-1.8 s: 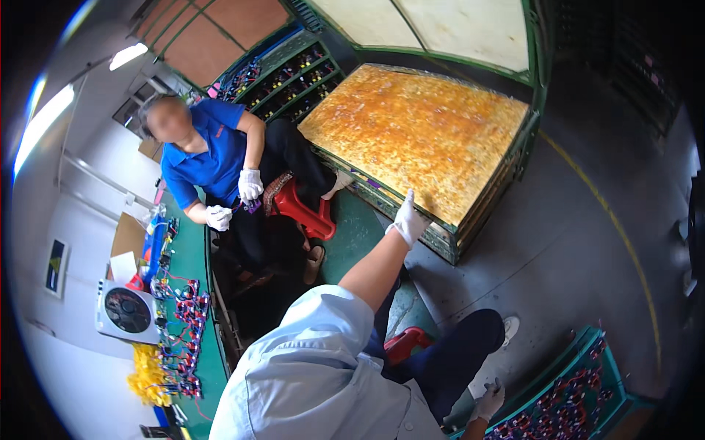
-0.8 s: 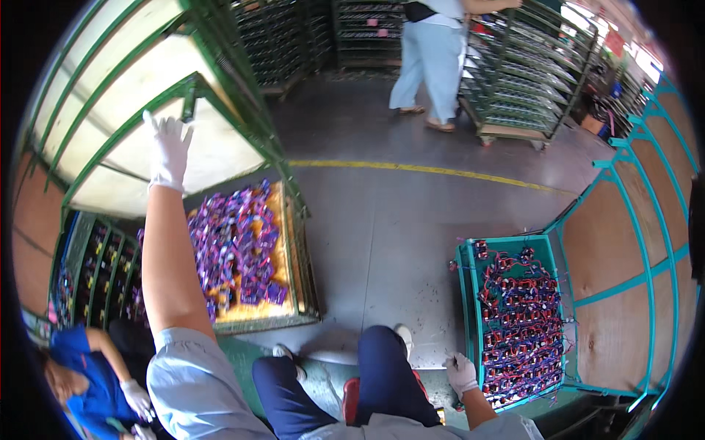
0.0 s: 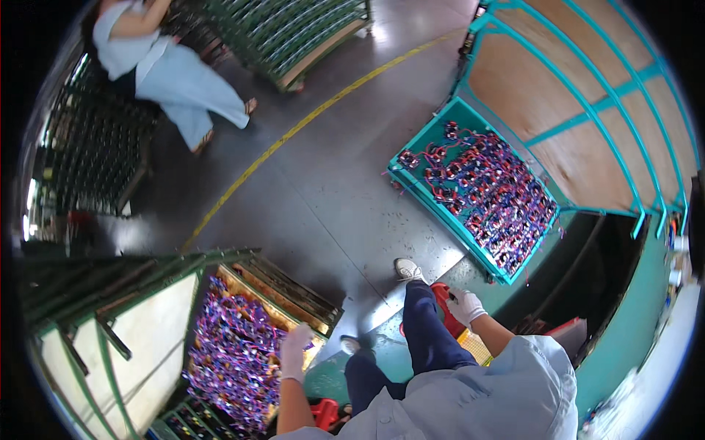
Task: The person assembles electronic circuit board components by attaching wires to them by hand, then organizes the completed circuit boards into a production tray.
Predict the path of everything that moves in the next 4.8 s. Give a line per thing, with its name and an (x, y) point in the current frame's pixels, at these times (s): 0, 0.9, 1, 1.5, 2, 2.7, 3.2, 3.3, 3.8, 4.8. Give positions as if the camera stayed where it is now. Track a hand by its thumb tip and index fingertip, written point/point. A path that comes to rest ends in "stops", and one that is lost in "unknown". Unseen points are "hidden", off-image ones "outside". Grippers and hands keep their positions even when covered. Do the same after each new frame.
purple wired circuit board: (452, 130) (452, 130) (452, 130) (452, 130) (452, 130) (459, 144) (476, 144) stops
left hand: (308, 335)/(307, 335) (347, 278)/(337, 269) (351, 271)/(341, 270) (314, 219)/(313, 222) (331, 138)/(317, 137) (445, 141)/(451, 130) (476, 140)/(483, 139) (476, 141)/(484, 141) (483, 137)/(487, 137) (482, 135)/(485, 138)
right hand: (448, 300)/(449, 293) (438, 258)/(435, 261) (457, 262)/(456, 267) (406, 305)/(404, 305) (338, 298)/(332, 299) (440, 217)/(444, 227) (441, 226)/(446, 230) stops

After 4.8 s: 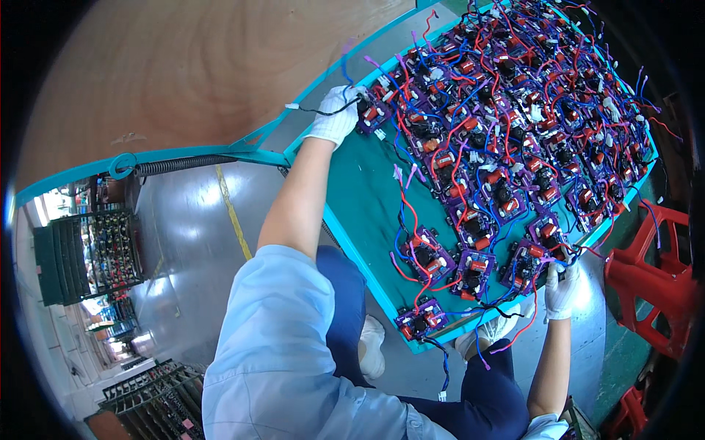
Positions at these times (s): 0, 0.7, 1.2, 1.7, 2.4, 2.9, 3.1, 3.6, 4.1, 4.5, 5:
purple wired circuit board: (549, 235) (571, 238) (583, 250) (645, 285) (581, 247) (574, 238) (572, 237) (576, 241) (579, 235) stops
purple wired circuit board: (524, 267) (524, 267) (524, 267) (524, 267) (524, 267) (524, 267) (524, 267) (524, 267) (524, 267) (527, 261) (531, 246)
left hand: (352, 99)/(359, 93) (359, 147)/(344, 125) (451, 214)/(451, 207) (566, 198)/(589, 195) (564, 130)/(557, 139) (558, 189)/(554, 160) (552, 178)/(552, 159) (526, 178)/(550, 164) (538, 214)/(567, 208) (504, 233)/(511, 223) (500, 224)/(510, 216)
right hand: (550, 262)/(561, 247) (556, 254)/(566, 241) (555, 270)/(567, 251) (616, 292)/(627, 282) (559, 260)/(571, 240) (553, 255)/(564, 236) (554, 254)/(565, 233) (554, 256)/(565, 240) (562, 245)/(578, 235) (510, 286)/(531, 269) (517, 278)/(530, 259)

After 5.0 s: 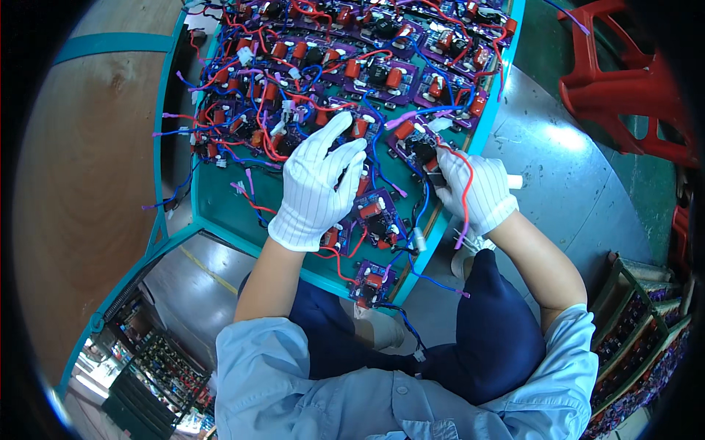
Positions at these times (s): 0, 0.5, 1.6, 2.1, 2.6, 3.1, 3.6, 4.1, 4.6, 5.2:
small metal blade: (501, 181) (501, 169) hidden (520, 165) hidden hidden hidden hidden hidden hidden
purple wired circuit board: (379, 219) (379, 219) (401, 205) (420, 218) (424, 194) (419, 195) (444, 207) (418, 188) (413, 186) (419, 181)
purple wired circuit board: (335, 234) (335, 234) (335, 234) (335, 234) (335, 234) (335, 234) (335, 234) (335, 234) (335, 234) (326, 220)
left hand: (356, 157)/(361, 140) (346, 171)/(359, 144) (371, 207)/(374, 179) (394, 222)/(399, 197) (369, 171)/(385, 146) (371, 155)/(376, 148) (398, 159)/(377, 150) (378, 131)/(384, 125) (313, 183)/(310, 138) (320, 226)/(300, 196)
right hand: (442, 186)/(442, 157) (441, 160)/(438, 139) (443, 198)/(437, 164) (454, 161)/(446, 131) (474, 183)/(470, 151) (443, 219)/(442, 187) (470, 223)/(485, 200) (453, 209)/(453, 190) (440, 205)/(455, 192) (449, 199)/(444, 169)

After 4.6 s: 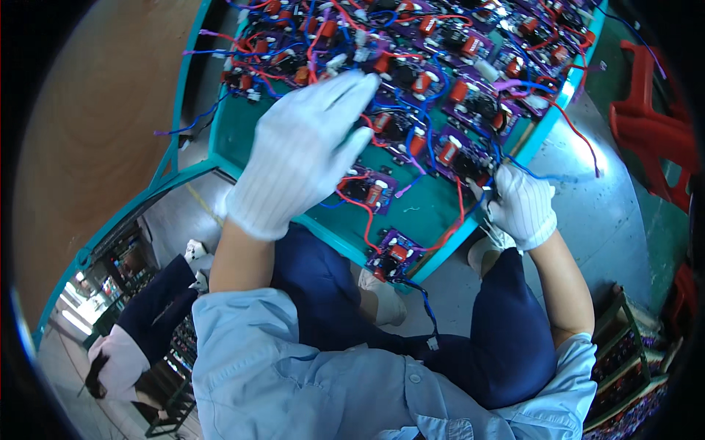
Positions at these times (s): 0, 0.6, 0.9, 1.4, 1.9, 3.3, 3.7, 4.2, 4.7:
purple wired circuit board: (366, 188) (357, 178) (249, 152) (247, 137) (271, 122) (238, 124) stops
purple wired circuit board: (394, 256) (394, 256) (394, 256) (394, 256) (394, 256) (330, 169) (319, 139) hidden hidden
left hand: (361, 134)/(370, 84) (347, 184)/(332, 149) (260, 151)/(244, 133) (246, 127)/(241, 120) (275, 100)/(270, 92) (320, 170)/(312, 153) (313, 135)/(305, 118) (352, 178)/(349, 156) (440, 254)/(448, 235)
right hand: (482, 189)/(499, 180) (489, 185)/(492, 153) (494, 183)/(492, 154) (493, 181)/(495, 157) (494, 181)/(495, 155) (491, 179)/(494, 155) (483, 179)/(486, 154) (546, 256)/(550, 235) (602, 377)/(630, 332)

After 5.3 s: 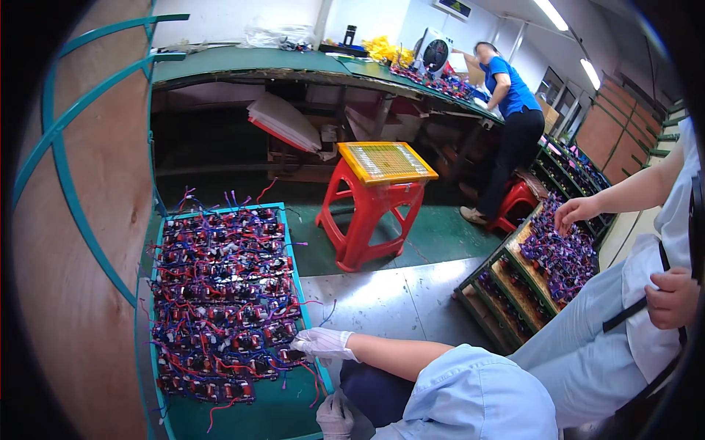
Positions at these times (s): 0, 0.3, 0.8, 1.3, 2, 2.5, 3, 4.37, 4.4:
small metal blade: hidden hidden hidden (267, 436) outside (295, 321) (318, 378) hidden hidden
left hand: (343, 405)/(338, 394) (343, 403)/(338, 394) (342, 403)/(337, 396) (349, 409)/(341, 398) (292, 385)/(281, 383) (267, 331)/(265, 339) (253, 309)/(249, 313) (282, 355)/(270, 345) (281, 354)/(270, 345)
right hand: (292, 345)/(294, 349) (284, 347)/(293, 353) (254, 420)/(255, 419) (277, 432)/(280, 428) outside (300, 336)/(299, 338) (326, 368)/(320, 369) (298, 350)/(302, 350) (301, 350)/(306, 350)

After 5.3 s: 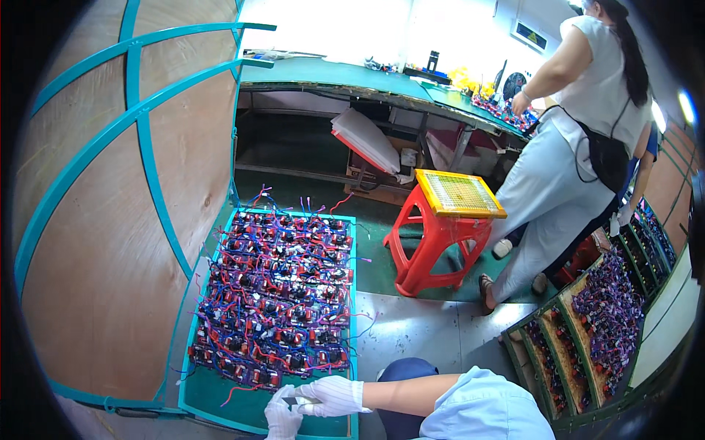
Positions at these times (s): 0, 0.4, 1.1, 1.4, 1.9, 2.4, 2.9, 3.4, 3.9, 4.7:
small metal blade: (294, 401) (297, 400) (299, 407) (302, 408) (305, 411) (305, 411) (307, 393) hidden hidden hidden
left hand: (295, 400)/(291, 393) (305, 405)/(303, 406) (308, 408)/(306, 401) (308, 409)/(305, 402) (308, 410)/(306, 404) (314, 414)/(310, 407) (309, 407)/(309, 405) (315, 418)/(312, 416) (310, 402)/(313, 421) outside
right hand: (302, 411)/(291, 394) (305, 411)/(295, 396) (307, 416)/(296, 402) (307, 418)/(297, 402) (310, 421)/(297, 404) (312, 421)/(298, 404) (313, 404)/(311, 395) (305, 395)/(308, 390) (313, 331)/(305, 333) (342, 427)/(335, 422)

